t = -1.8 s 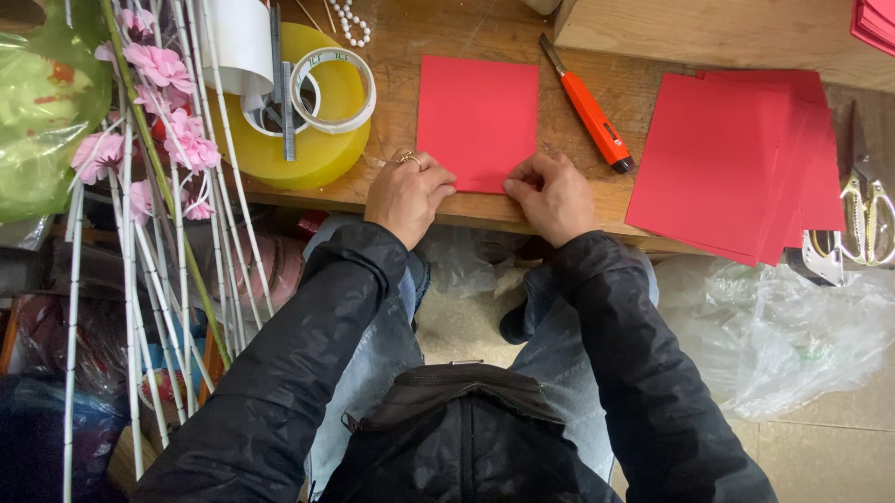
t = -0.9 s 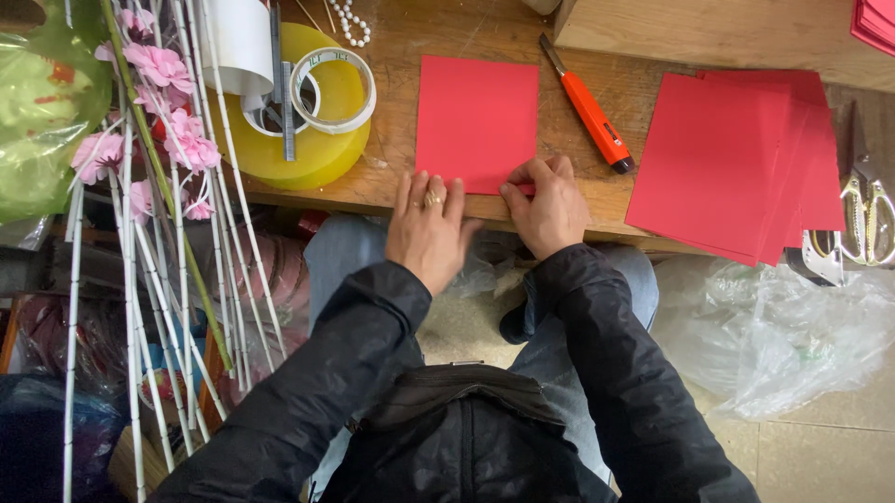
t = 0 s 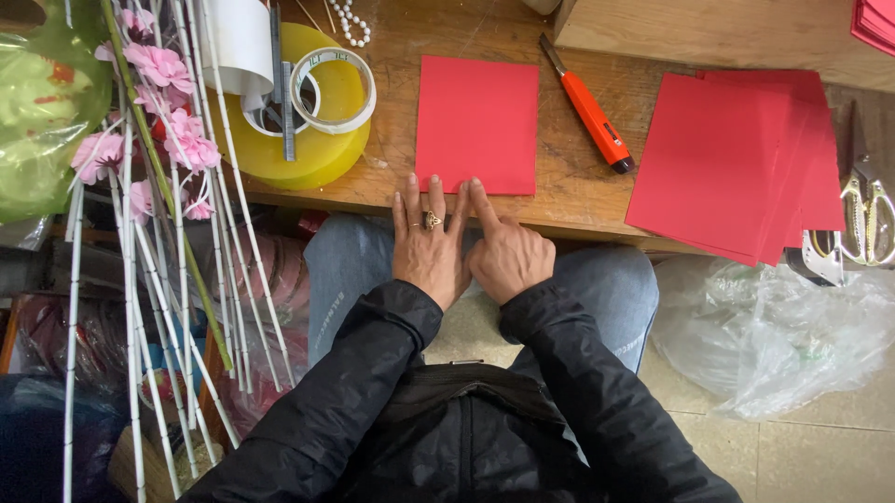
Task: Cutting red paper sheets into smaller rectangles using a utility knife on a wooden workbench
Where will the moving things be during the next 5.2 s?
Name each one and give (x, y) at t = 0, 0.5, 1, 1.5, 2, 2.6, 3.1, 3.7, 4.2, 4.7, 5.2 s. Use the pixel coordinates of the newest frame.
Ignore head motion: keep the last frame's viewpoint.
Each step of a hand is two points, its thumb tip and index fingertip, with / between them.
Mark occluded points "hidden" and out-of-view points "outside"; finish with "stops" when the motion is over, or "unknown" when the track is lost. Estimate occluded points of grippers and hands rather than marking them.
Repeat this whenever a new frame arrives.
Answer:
left hand: (473, 249)/(465, 185) (481, 245)/(466, 184) (499, 248)/(513, 185) (433, 262)/(415, 178) (448, 210)/(444, 221) (457, 177)/(475, 151) (459, 200)/(467, 189) (462, 191)/(458, 189) (462, 191)/(461, 188) (506, 252)/(479, 185) (496, 261)/(479, 188)
right hand: (490, 246)/(474, 181) (512, 255)/(513, 185) (526, 252)/(537, 189) (532, 256)/(539, 185) (485, 246)/(486, 187) (538, 206)/(564, 156) (513, 205)/(514, 195) (517, 188)/(522, 178) (515, 191)/(519, 183) (520, 196)/(522, 183) (494, 259)/(488, 188)

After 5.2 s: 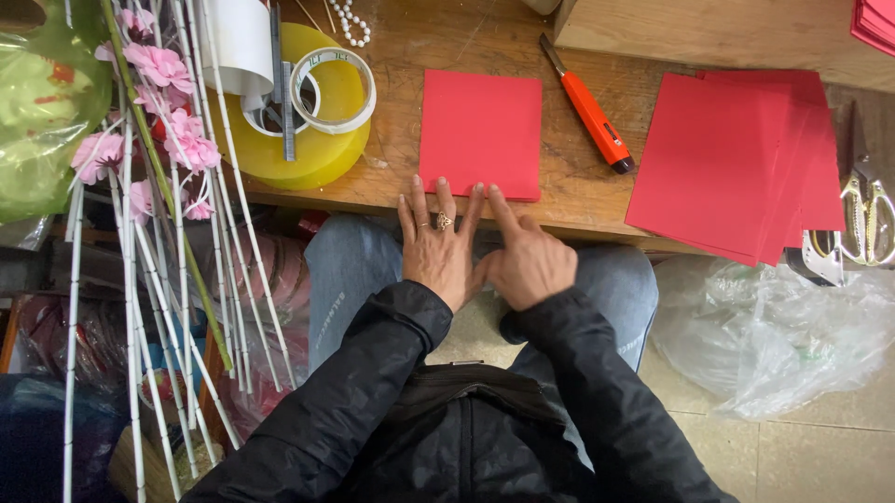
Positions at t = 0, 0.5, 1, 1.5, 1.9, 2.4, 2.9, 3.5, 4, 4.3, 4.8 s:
red paper sheet: (481, 134) (481, 134) (481, 134) (483, 134) (475, 139) (460, 149) (459, 155) (462, 132) (470, 133) (466, 130) (474, 132)
left hand: (495, 262)/(479, 189) (490, 259)/(478, 186) (516, 254)/(520, 194) (424, 258)/(422, 180) (453, 238)/(410, 224) (452, 198)/(437, 214) (463, 199)/(444, 215) (454, 177)/(470, 154) (456, 196)/(463, 186) (456, 190)/(458, 187) (462, 190)/(457, 191)
right hand: (494, 259)/(487, 188) (498, 256)/(514, 186) (533, 258)/(540, 188) (535, 262)/(541, 187) (536, 262)/(536, 192) (528, 264)/(538, 202) (506, 263)/(502, 211) (560, 225)/(574, 183) (519, 195)/(523, 189) (494, 193)/(499, 187) (493, 197)/(499, 189)

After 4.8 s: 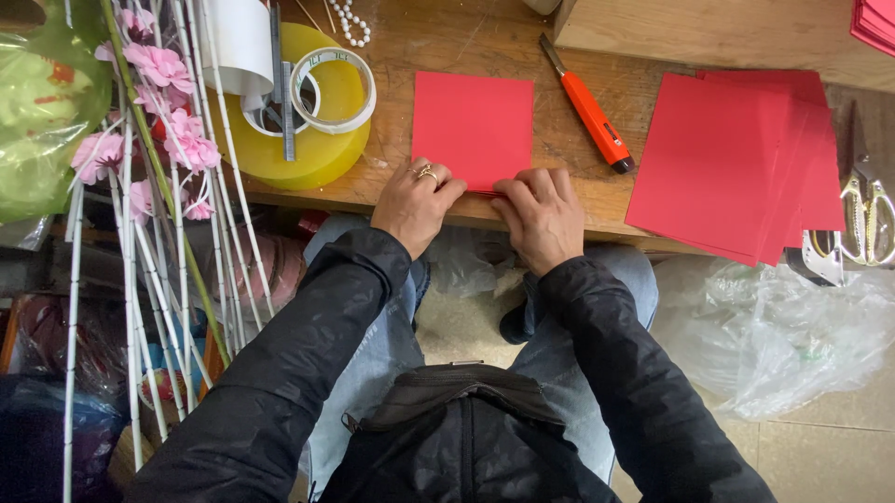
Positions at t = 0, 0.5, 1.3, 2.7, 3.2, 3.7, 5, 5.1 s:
red paper sheet: (473, 133) (480, 140) (480, 138) (480, 138) (480, 138) (480, 138) (477, 160) (484, 158)
left hand: (461, 191)/(456, 192) (456, 194)/(457, 194) (457, 192)/(457, 191) (467, 247)/(467, 186) (472, 258)/(489, 191) (430, 239)/(422, 179) (498, 208)/(511, 176) (483, 219)/(497, 180)
right hand: (491, 198)/(498, 190) (501, 194)/(505, 188) (505, 186)/(511, 179) (523, 218)/(525, 189) (524, 219)/(526, 191) (525, 220)/(527, 192) (522, 224)/(512, 207) (534, 220)/(528, 201)

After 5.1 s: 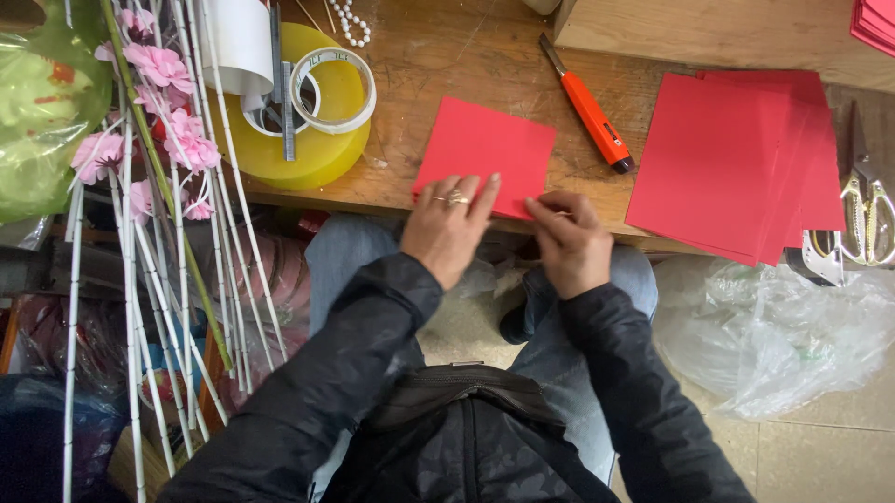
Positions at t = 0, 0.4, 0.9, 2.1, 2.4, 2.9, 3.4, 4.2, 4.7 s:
red paper sheet: (484, 158) (485, 154) (485, 150) (485, 151) (485, 151) (485, 151) (485, 151) (457, 180) (466, 140)
left hand: (483, 219)/(497, 179) (457, 205)/(468, 192) (465, 199)/(464, 190) (481, 251)/(462, 185) (473, 254)/(463, 184) (465, 260)/(463, 184) (475, 248)/(487, 192) (464, 223)/(454, 232) (460, 177)/(480, 140)
right hand: (534, 219)/(527, 200) (522, 217)/(523, 191) (518, 195)/(520, 187) (516, 201)/(520, 197) (474, 225)/(471, 191) (530, 230)/(527, 198) (533, 233)/(528, 197) (526, 242)/(517, 215) (568, 231)/(582, 190)

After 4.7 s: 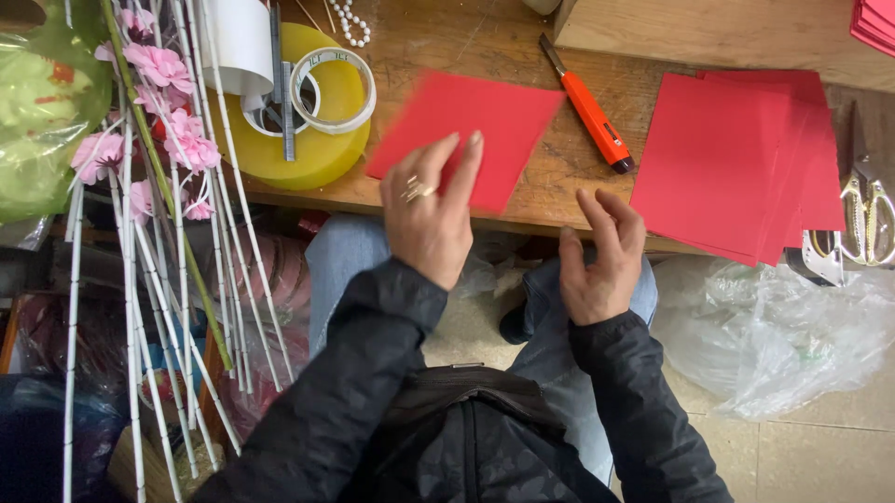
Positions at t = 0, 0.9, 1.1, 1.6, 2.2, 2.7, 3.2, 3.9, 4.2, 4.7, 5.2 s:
red paper sheet: (466, 141) (485, 164) (485, 161) (485, 161) (485, 161) (485, 161) (485, 161) (485, 161) (486, 163) (464, 178) (453, 146)
left hand: (460, 178)/(480, 141) (462, 216)/(468, 201) (452, 202)/(466, 193) (463, 199)/(461, 195) (462, 203)/(459, 202) (464, 197)/(459, 205) (468, 201)/(461, 198) (415, 261)/(423, 190) (444, 251)/(417, 204) (452, 215)/(442, 211) (489, 180)/(503, 151)
right hand: (567, 231)/(582, 191) (515, 220)/(516, 208) (518, 209)/(520, 202) (518, 197)/(524, 188) (518, 200)/(521, 191) (463, 224)/(469, 196) (525, 229)/(530, 200) (529, 228)/(530, 199) (531, 229)/(532, 200) (533, 242)/(541, 209) (504, 211)/(507, 183)

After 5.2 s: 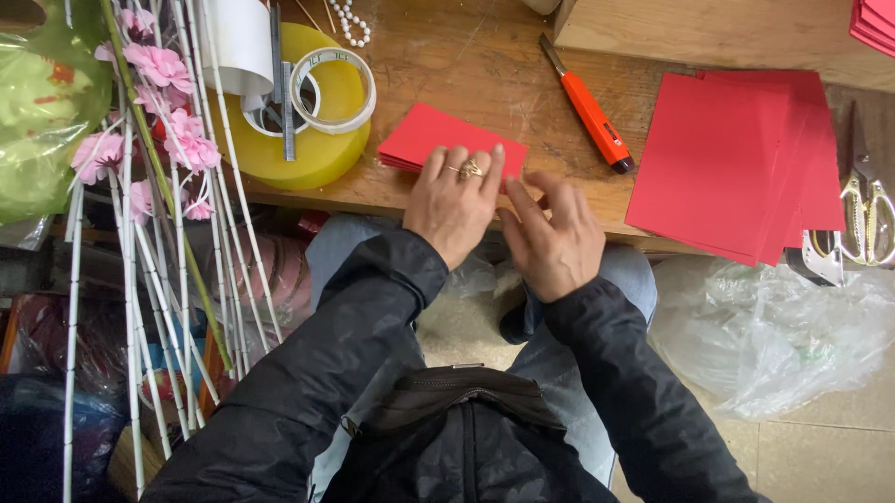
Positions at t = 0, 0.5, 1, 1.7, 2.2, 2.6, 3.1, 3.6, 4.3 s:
red paper sheet: (453, 145) (474, 156) stops
left hand: (489, 179)/(503, 150) (453, 194)/(464, 177) (450, 201)/(464, 187) (460, 194)/(459, 190) (460, 193)/(457, 192) (462, 192)/(457, 196) (502, 254)/(472, 188) (478, 261)/(470, 190) (513, 253)/(510, 193)
right hand: (504, 210)/(507, 182) (521, 202)/(527, 183) (503, 204)/(507, 200) (513, 191)/(513, 182) (512, 187)/(514, 179) (511, 190)/(515, 184) (514, 193)/(514, 183) (491, 237)/(479, 186) (540, 242)/(526, 192)

